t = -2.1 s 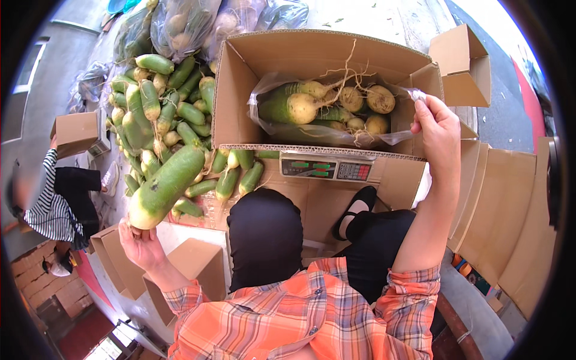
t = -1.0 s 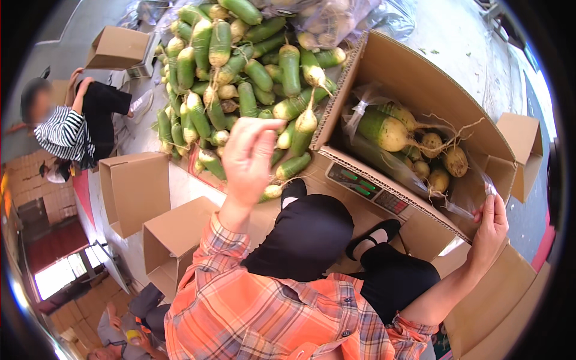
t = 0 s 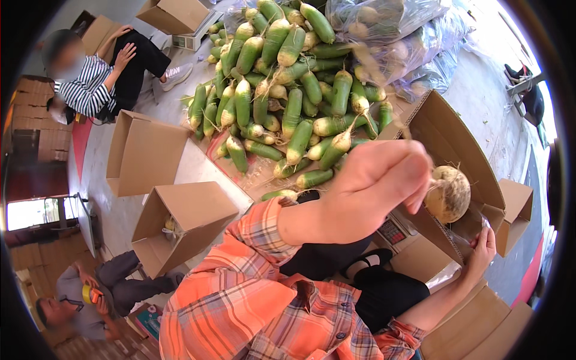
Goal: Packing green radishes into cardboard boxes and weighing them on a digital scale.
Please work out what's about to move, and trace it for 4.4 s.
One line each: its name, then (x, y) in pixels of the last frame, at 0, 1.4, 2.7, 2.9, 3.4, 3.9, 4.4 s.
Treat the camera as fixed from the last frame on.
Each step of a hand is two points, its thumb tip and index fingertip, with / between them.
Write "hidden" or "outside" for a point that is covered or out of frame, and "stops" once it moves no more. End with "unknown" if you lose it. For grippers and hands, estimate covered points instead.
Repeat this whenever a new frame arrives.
clear plastic bag: (464, 229) (431, 197) (477, 229) stops
plump green radish: (446, 193) (337, 127) hidden hidden hidden hidden hidden
green radish with a long root: (341, 92) (341, 92) (345, 101) (439, 205) outside outside outside
left hand: (423, 165)/(409, 199) (341, 109)/(328, 109) (311, 161)/(323, 127) (376, 257)/(405, 210) (403, 336)/(429, 322) (405, 309)/(413, 304) (420, 296)/(424, 290)
right hand: (486, 227)/(482, 223) (484, 230)/(482, 227) (442, 247)/(458, 222) (442, 321)/(472, 283) outside outside outside

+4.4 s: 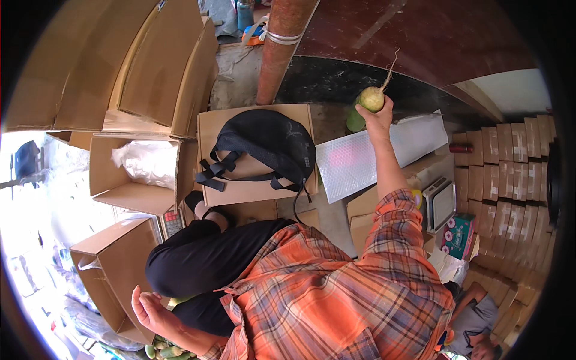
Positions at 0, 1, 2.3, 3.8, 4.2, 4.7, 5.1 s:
tapered green radish with a long root: hidden hidden (152, 310) hidden (127, 297) (339, 102) (342, 120)
left hand: (141, 298)/(138, 287) (154, 349)/(148, 344) (161, 298)/(161, 294) outside outside outside/(141, 357) outside
right hand: (356, 107)/(377, 95) (341, 109)/(341, 100) (137, 310)/(140, 303) outside (107, 338)/(98, 329) (353, 79)/(355, 77) (347, 110)/(350, 108)

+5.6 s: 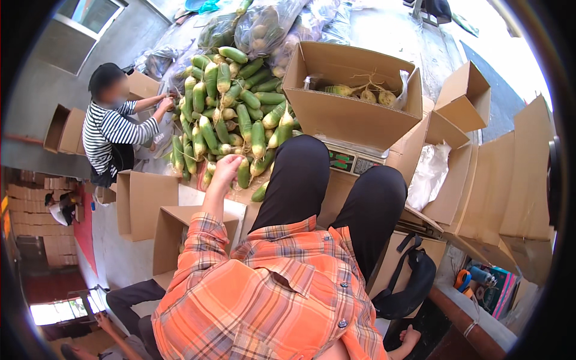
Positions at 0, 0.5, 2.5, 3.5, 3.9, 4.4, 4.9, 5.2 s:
large green radish: hidden hidden hidden (234, 83) (285, 67) (328, 83) (340, 89) (340, 89)
left hand: (242, 156)/(245, 157) (259, 179)/(261, 182) (317, 82)/(314, 82) (189, 99)/(197, 112) (210, 55)/(216, 75) (345, 81)/(333, 83) (364, 68)/(362, 69) (315, 61)/(318, 62)
right hand: (411, 325)/(404, 332) (460, 185)/(465, 170) (417, 105)/(417, 111) (405, 92)/(403, 101) (403, 87)/(399, 97) (401, 90)/(398, 97) (401, 88)/(399, 98) (397, 87)/(397, 97)

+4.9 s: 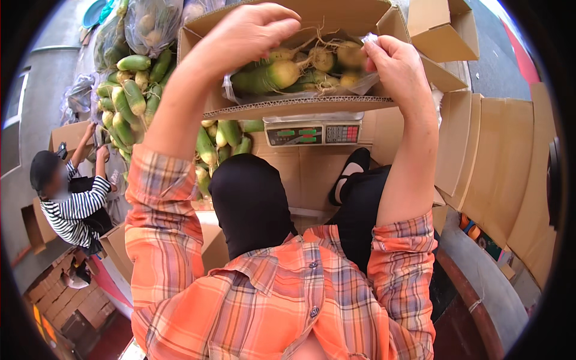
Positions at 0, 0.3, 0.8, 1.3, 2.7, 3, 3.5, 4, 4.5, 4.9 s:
clear plastic bag: (301, 74) (298, 79) (288, 77) (295, 73) (297, 70) (299, 78) (293, 72) (277, 87) (280, 86) (292, 80)
left hand: (298, 28)/(295, 26) (198, 68)/(210, 58) (180, 88)/(191, 78) (252, 53)/(219, 61) (240, 72)/(244, 74) (220, 33)/(232, 42) (258, 32)/(271, 35) (301, 41)/(305, 48) (304, 63)/(295, 63) (288, 58)/(281, 61)
right hand: (371, 44)/(369, 56) (363, 42)/(365, 55) (364, 39)/(369, 52) (364, 38)/(366, 50) (364, 32)/(354, 38) (384, 28)/(369, 29) (358, 14)/(344, 17) (284, 17)/(276, 34) (291, 30)/(305, 53) (325, 58)/(331, 61)

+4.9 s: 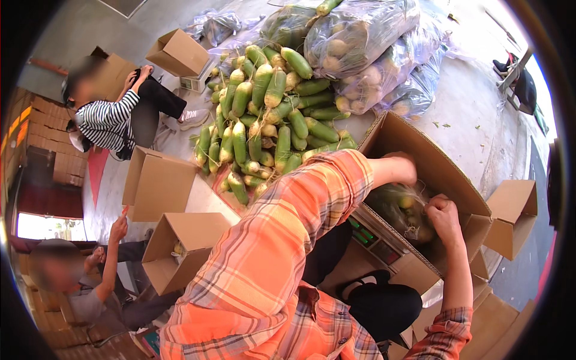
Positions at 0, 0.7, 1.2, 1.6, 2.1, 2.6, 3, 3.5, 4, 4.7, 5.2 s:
open cardboard box: (419, 189) (419, 189) (419, 189) (419, 189) (419, 189) (419, 189) (419, 189) (407, 200) (412, 195) (383, 198) (224, 223)
clear plastic bag: (402, 209) (390, 211) (388, 204) (380, 207) (383, 205) (385, 203) (389, 200) (185, 252) stops
left hand: (408, 185)/(402, 182) (415, 186)/(414, 188) (416, 175)/(416, 180) (408, 183)/(410, 187) (411, 190)/(412, 191) (403, 178)/(400, 177) (394, 167)/(393, 165) (407, 216)/(402, 205) (287, 213)/(288, 206) (314, 162)/(319, 158) (164, 230)/(166, 219)
right hand: (428, 208)/(429, 212) (432, 188)/(420, 185) (432, 183)/(419, 183) (428, 183)/(415, 184) (424, 182)/(414, 180) (414, 195)/(410, 190) (419, 213)/(415, 212) (480, 220)/(485, 207) (476, 225)/(476, 231) (468, 231)/(464, 230) (297, 208)/(309, 210)

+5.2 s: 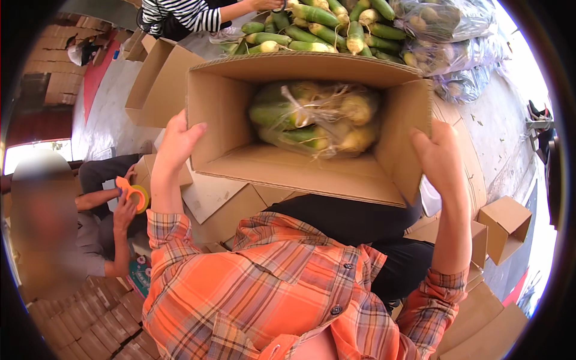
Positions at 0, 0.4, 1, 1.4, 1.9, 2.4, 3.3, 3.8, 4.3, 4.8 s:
open cardboard box: (308, 126) (215, 157) (210, 158) (220, 154) stops
empty cardboard box: (495, 337) (495, 337) (495, 337) (495, 337) (495, 337) (495, 337) (476, 359) hidden hidden (488, 173)
left hand: (203, 125)/(207, 110) (157, 160)/(159, 148) (163, 139)/(163, 131) (201, 106)/(203, 97) (298, 165)/(300, 157) (266, 159)/(266, 154) (285, 171)/(285, 164) (308, 150)/(310, 144) (384, 124)/(394, 104) (448, 116)/(457, 94)
right hand: (417, 133)/(420, 139) (281, 150)/(288, 151) (248, 183)/(257, 188) (260, 176)/(271, 166) (431, 290)/(453, 284) (477, 315)/(484, 308) (518, 304)/(519, 305) unknown

